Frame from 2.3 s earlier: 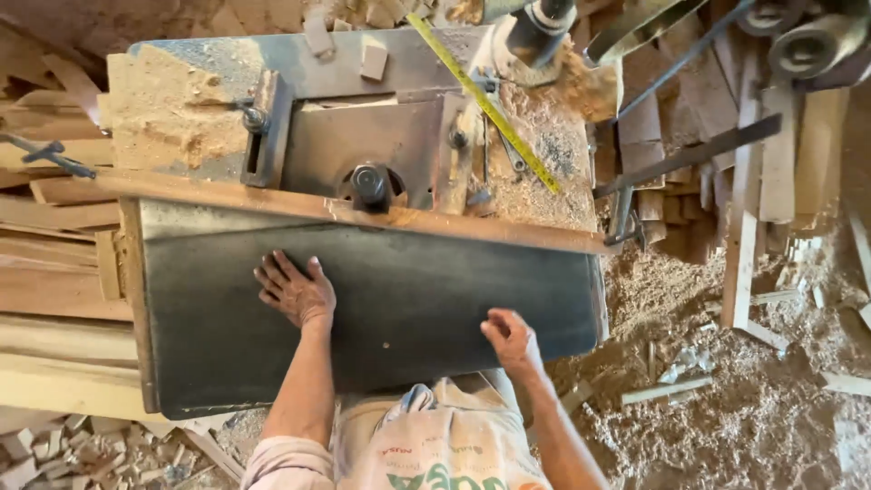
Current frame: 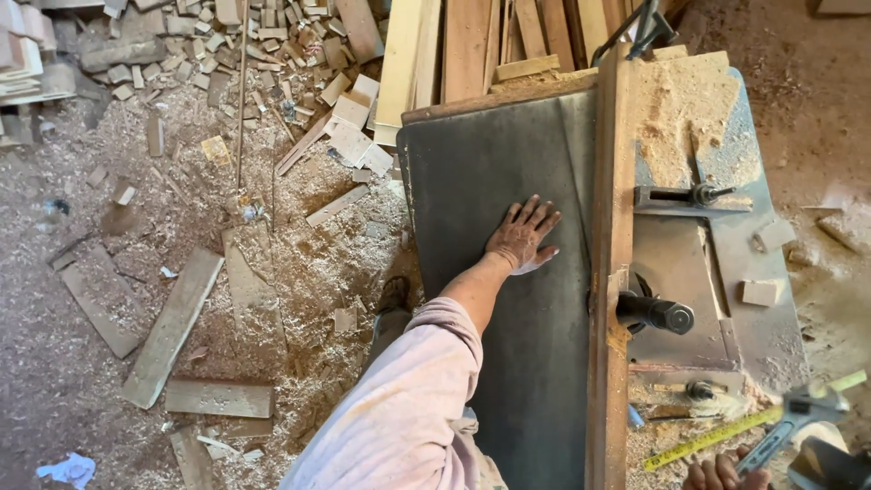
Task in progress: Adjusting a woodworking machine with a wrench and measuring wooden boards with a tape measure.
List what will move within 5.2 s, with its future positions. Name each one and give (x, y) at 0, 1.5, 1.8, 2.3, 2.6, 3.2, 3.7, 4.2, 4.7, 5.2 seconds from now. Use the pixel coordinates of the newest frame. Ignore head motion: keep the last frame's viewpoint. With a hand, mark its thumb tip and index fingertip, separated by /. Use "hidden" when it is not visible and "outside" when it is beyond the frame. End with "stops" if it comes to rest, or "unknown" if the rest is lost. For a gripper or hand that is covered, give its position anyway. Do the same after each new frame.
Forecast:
adjustable steel wrench: (778, 434) (525, 429) (530, 419) (533, 418) (548, 433) (638, 444) (635, 411) (632, 376) (620, 359) (623, 349)
left hand: (557, 246)/(557, 211) (598, 236)/(598, 205) (598, 233)/(598, 207) (605, 236)/(603, 210) (611, 238)/(608, 209) (611, 239)/(604, 207) stops
right hand: (758, 466)/(742, 451) (539, 439)/(535, 443) (547, 429)/(545, 432) (551, 432)/(553, 424) (566, 441)/(576, 437) (707, 435)/(692, 433) (697, 404)/(689, 406) (702, 388)/(687, 383) (683, 375)/(676, 372) (690, 375)/(681, 363)

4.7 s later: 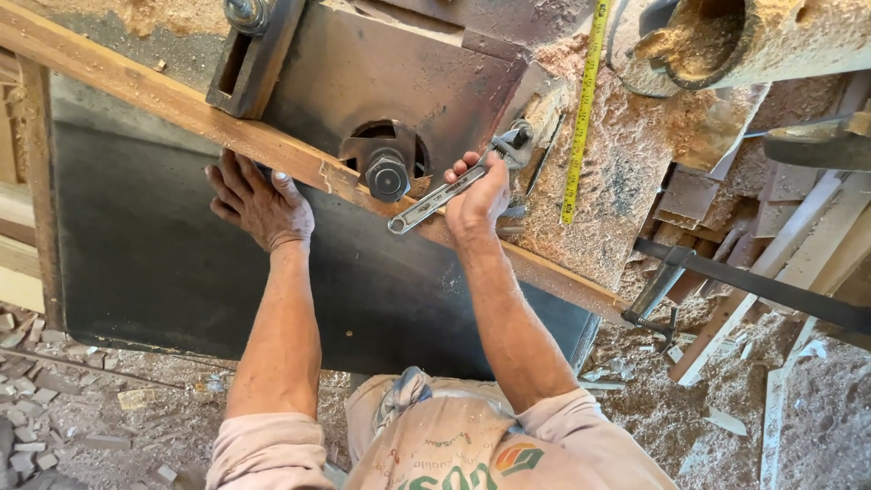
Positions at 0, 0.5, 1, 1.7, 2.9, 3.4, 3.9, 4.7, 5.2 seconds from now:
adjustable steel wrench: (460, 182) (455, 168) (474, 185) (482, 190) (523, 194) (601, 89) (494, 289) (475, 287) (498, 314)
right hand: (492, 154)/(486, 158) (497, 142)/(483, 138) (511, 145)/(503, 160) (508, 140)/(506, 158) (507, 195)/(510, 197) (604, 81)/(617, 98) (500, 313)/(498, 288) (480, 304)/(488, 303) (506, 325)/(521, 322)

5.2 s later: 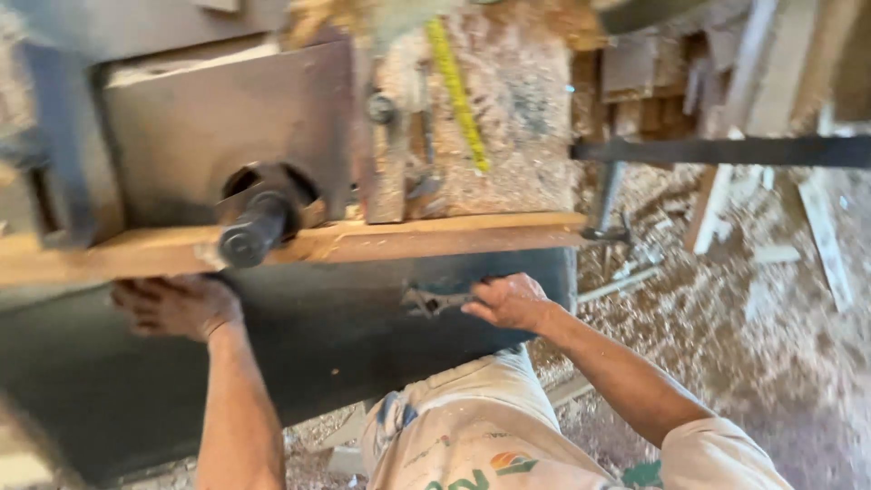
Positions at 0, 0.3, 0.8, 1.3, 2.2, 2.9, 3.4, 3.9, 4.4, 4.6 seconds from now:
adjustable steel wrench: (456, 301) (552, 267) (576, 266) (516, 223) (413, 41) (448, 125) (437, 103) (424, 74) (428, 69) (432, 71)
left hand: (162, 274)/(124, 276) (168, 271)/(123, 272) (168, 278)/(132, 273) (166, 276)/(123, 275) (168, 275)/(120, 280) (182, 270)/(129, 276) (164, 278)/(117, 280) (146, 289)/(111, 283) stops
right hand: (466, 309)/(482, 297) (553, 280)/(554, 272) (569, 281)/(587, 275) (504, 259)/(500, 259) (418, 59)/(408, 50) (418, 127)/(428, 130) (413, 116)/(421, 117) (398, 113)/(419, 105) (399, 100)/(412, 107) (401, 102)/(416, 102)

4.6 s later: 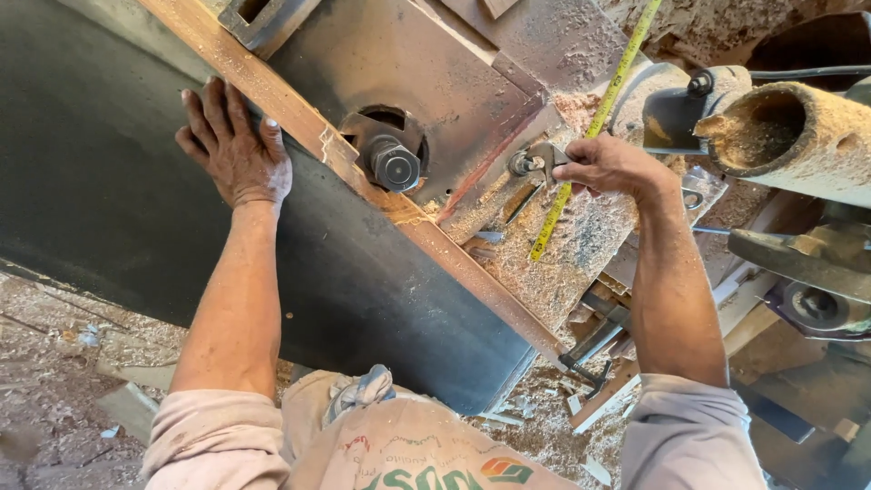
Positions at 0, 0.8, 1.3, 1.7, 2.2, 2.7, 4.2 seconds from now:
adjustable steel wrench: (599, 174) (566, 210) (536, 228) (496, 241) (495, 375) (523, 369) (416, 324)
right hand: (560, 172)/(567, 180) (543, 188)/(547, 202) (528, 187)/(526, 207) (517, 189)/(505, 209) (479, 374)/(489, 369) (511, 374)/(516, 379) (398, 327)/(413, 317)

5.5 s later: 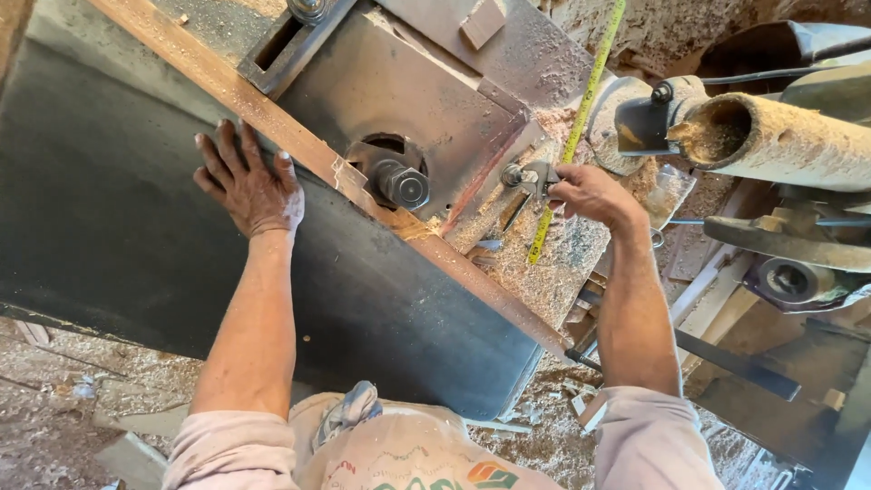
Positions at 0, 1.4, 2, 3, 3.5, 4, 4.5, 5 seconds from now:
adjustable steel wrench: (588, 199) (535, 227) (515, 242) (490, 239) (525, 242) (549, 246) (574, 250) (574, 250)
left hand: (286, 150)/(243, 122) (286, 150)/(243, 122) (286, 151)/(243, 121) (285, 148)/(242, 120) (280, 148)/(242, 137) (289, 146)/(241, 113) (265, 200)/(241, 174) (169, 315)/(162, 309)
right hand: (554, 191)/(547, 193) (526, 192)/(525, 200) (518, 194)/(512, 204) (511, 194)/(508, 202) (537, 224)/(526, 224) unknown

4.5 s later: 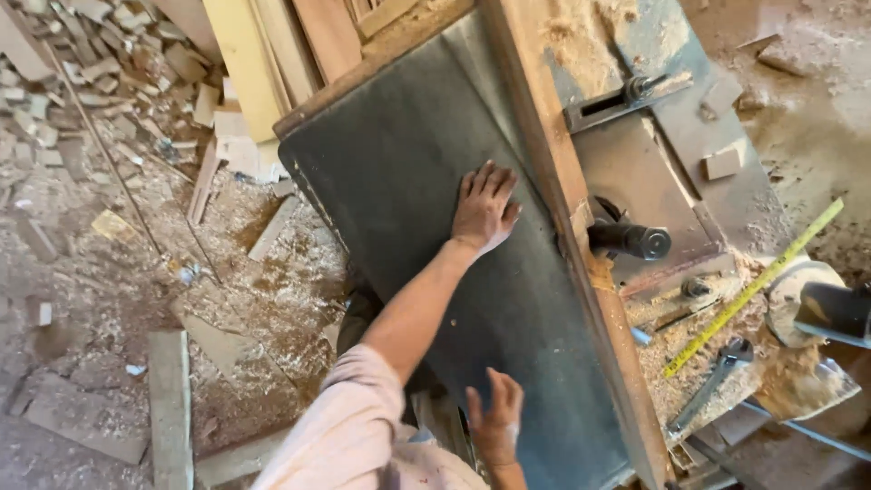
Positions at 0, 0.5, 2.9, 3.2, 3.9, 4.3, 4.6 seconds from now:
short stepped wooden piece: (234, 129) hidden (234, 126) (220, 162) (266, 313) (416, 361) (437, 359)
left hand: (515, 204)/(512, 178) (337, 252)/(335, 244) (261, 159)/(212, 138) (241, 188)/(239, 188) (279, 411)/(297, 340) (418, 446)/(431, 404) (451, 423)/(442, 405)
right hand: (476, 389)/(494, 369) (438, 354)/(447, 341) unknown

